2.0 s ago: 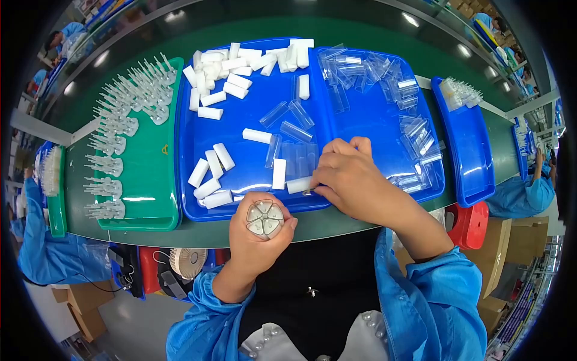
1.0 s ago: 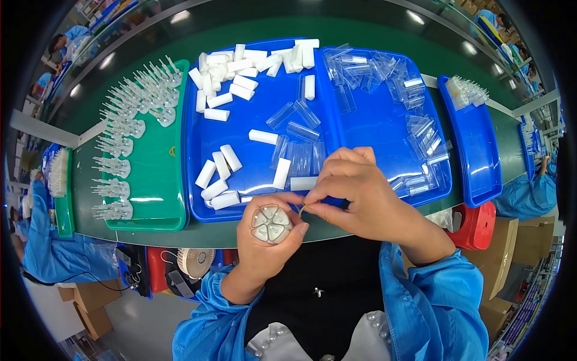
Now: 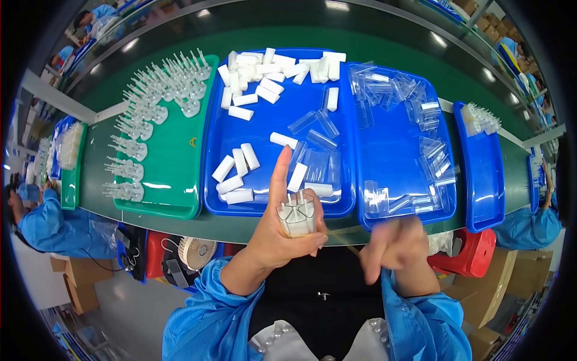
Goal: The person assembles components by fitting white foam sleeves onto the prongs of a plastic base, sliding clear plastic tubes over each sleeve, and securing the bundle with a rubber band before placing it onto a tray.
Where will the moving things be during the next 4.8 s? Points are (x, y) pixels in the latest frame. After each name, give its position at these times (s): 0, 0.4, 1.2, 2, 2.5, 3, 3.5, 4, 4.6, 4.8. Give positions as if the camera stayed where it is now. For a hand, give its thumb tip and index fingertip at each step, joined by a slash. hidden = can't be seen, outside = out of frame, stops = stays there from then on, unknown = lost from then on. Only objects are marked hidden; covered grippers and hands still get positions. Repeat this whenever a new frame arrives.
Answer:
assembled bundle of foam sleeves and clear tubes: (297, 217) (328, 230) (348, 220) (472, 185) (472, 128) (480, 131) (480, 125) stops
yellow rubber band: (332, 236) (327, 231) (354, 219) hidden hidden hidden hidden hidden hidden hidden
bunch of clear plastic tubes: (319, 161) (319, 161) (319, 161) (319, 161) (319, 161) (319, 161) (319, 161) (311, 150) (292, 176) (302, 181)
left hand: (326, 238)/(285, 152) (345, 237)/(307, 166) (347, 243)/(326, 169) (332, 263)/(332, 209) (251, 237)/(256, 223) (310, 247)/(324, 221) (317, 225)/(310, 183) (301, 244)/(294, 201) (281, 223)/(270, 176) (301, 231)/(290, 186)
right hand: (406, 250)/(398, 246) (351, 266)/(331, 199) (358, 237)/(366, 211) (460, 183)/(471, 174) (479, 116)/(470, 121) (488, 123)/(479, 118) (490, 111)/(493, 99) (313, 175)/(290, 138) (311, 196)/(289, 159) (314, 187)/(296, 165)

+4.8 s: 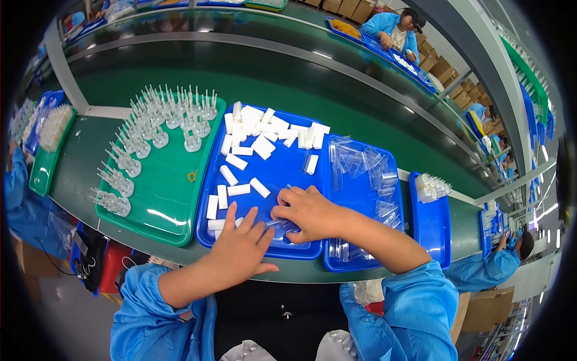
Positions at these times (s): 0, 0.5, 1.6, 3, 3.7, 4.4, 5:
bunch of clear plastic tubes: (280, 227) (306, 234) (310, 239) (312, 246) (377, 221) (377, 221) hidden
heap of white foam sleeves: (263, 130) (263, 130) (263, 130) (263, 130) (263, 130) (263, 130) (253, 154)
white foam sleeve: (311, 164) (311, 164) (311, 164) hidden (364, 233) (295, 232) (300, 248)
left hand: (275, 269)/(270, 230) (304, 251)/(304, 222) (305, 255)/(302, 227) (297, 251)/(294, 229) (333, 241)/(340, 201) (294, 279)/(305, 265) (251, 156)/(261, 121)
right hand: (289, 234)/(276, 213) (317, 235)/(309, 227) (280, 205)/(273, 182) (301, 195)/(292, 194) (370, 237)/(368, 223) (303, 250)/(302, 208) (271, 201)/(269, 160)

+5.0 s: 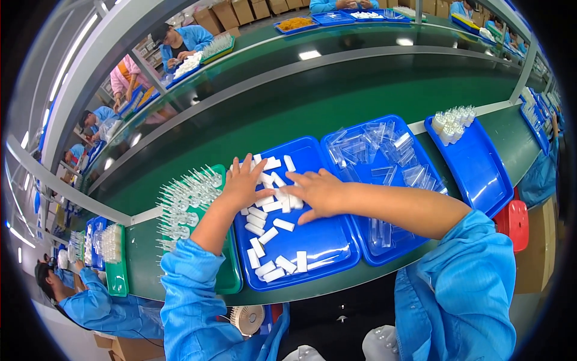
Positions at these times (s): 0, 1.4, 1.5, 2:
heap of white foam sleeves: (272, 191) (293, 224) stops
left hand: (272, 194)/(264, 160) (300, 293)/(300, 260) (303, 299)/(300, 270) (355, 301)/(360, 276)
right hand: (302, 224)/(285, 190) outside outside outside

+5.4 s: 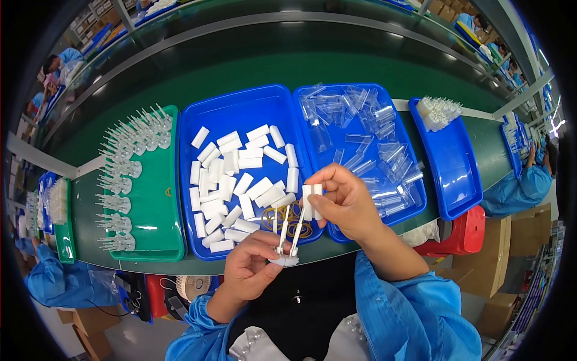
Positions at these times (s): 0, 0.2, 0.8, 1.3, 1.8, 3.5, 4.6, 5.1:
pronged plastic base: (286, 248) (294, 250) (292, 245) (289, 245) (286, 243) (268, 253) (251, 245) (254, 251)
pair of white foam sleeves: (312, 201) (315, 198) (311, 203) (310, 206) (309, 211) (282, 249) (259, 235) (265, 240)
pair of white foam sleeves: hidden hidden hidden hidden hidden hidden (272, 162) (276, 180)
left hand: (280, 264)/(274, 256) (287, 268)/(284, 261) (287, 263)/(284, 256) (284, 262)/(280, 254) (282, 260)/(273, 249) (264, 263)/(257, 249) (249, 257)/(240, 244) (254, 263)/(245, 255)
right hand: (311, 200)/(308, 182) (312, 195)/(312, 180) (312, 197)/(307, 184) (311, 203)/(309, 187) (311, 207)/(308, 192) (287, 262)/(277, 242) (281, 162)/(278, 156) (289, 182)/(282, 175)

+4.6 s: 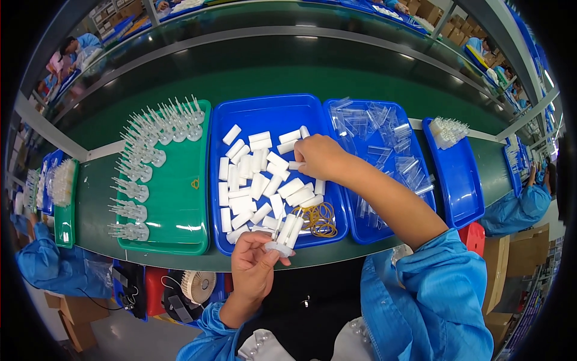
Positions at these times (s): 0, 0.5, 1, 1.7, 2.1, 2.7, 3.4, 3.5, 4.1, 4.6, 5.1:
pronged plastic base: (282, 240) (287, 246) (306, 249) (311, 252) (310, 256) (289, 251) (293, 250) (292, 251) (300, 244) (301, 247) (301, 253)
pair of white foam sleeves: (290, 231) (297, 236) (321, 244) (324, 248) (323, 257) (305, 242) (309, 241) (308, 241) hidden hidden hidden
pair of white foam sleeves: (297, 166) (309, 180) (324, 212) (318, 237) (317, 247) (294, 240) (299, 239) (299, 239) (311, 236) (315, 239) (320, 249)
pair of white foam sleeves: hidden hidden hidden hidden (298, 191) (287, 187) (291, 162) (290, 164) (303, 202) (306, 226) (304, 244)
left hand: (276, 253)/(268, 239) (282, 259)/(275, 250) (303, 263)/(305, 257) (308, 263)/(312, 260) (307, 265)/(304, 249) (285, 266)/(277, 252) (289, 264)/(283, 252) (289, 263)/(284, 253) (297, 257)/(303, 251) (299, 256)/(304, 250) (295, 260)/(288, 247)
right hand: (306, 167)/(303, 161) (320, 183)/(316, 175) (337, 210)/(337, 205) (336, 236)/(333, 229) (334, 252)/(334, 243) (296, 188)/(287, 180) (301, 166)/(290, 158) (300, 169)/(287, 162) (303, 195)/(289, 189) (313, 218)/(298, 209) (312, 239)/(301, 229)

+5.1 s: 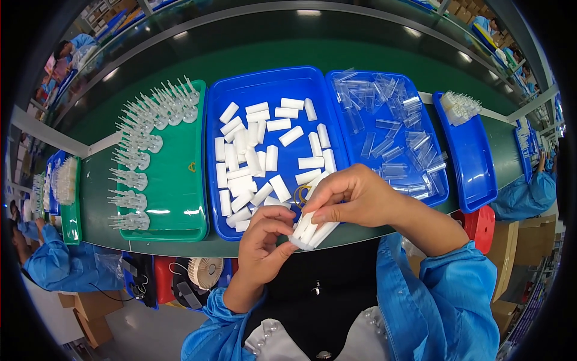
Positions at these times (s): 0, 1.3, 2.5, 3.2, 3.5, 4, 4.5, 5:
pronged plastic base: (305, 236) (290, 227) (298, 225) (302, 232) (296, 228) (297, 227) stops
pair of white foam sleeves: (307, 227) (293, 215) (307, 216) (318, 224) hidden hidden hidden hidden
pair of white foam sleeves: hidden (291, 134) (303, 182) (303, 221) (297, 216) (301, 214) (305, 214) (308, 213)
pair of white foam sleeves: hidden hidden hidden hidden (278, 125) (273, 122) (293, 156) (299, 177)
right hand: (315, 222)/(303, 211) (297, 139)/(287, 131) (307, 176)/(301, 168) (310, 214)/(304, 206) (295, 157)/(289, 146) (282, 129)/(269, 120) (299, 155)/(281, 147) (302, 175)/(290, 162)

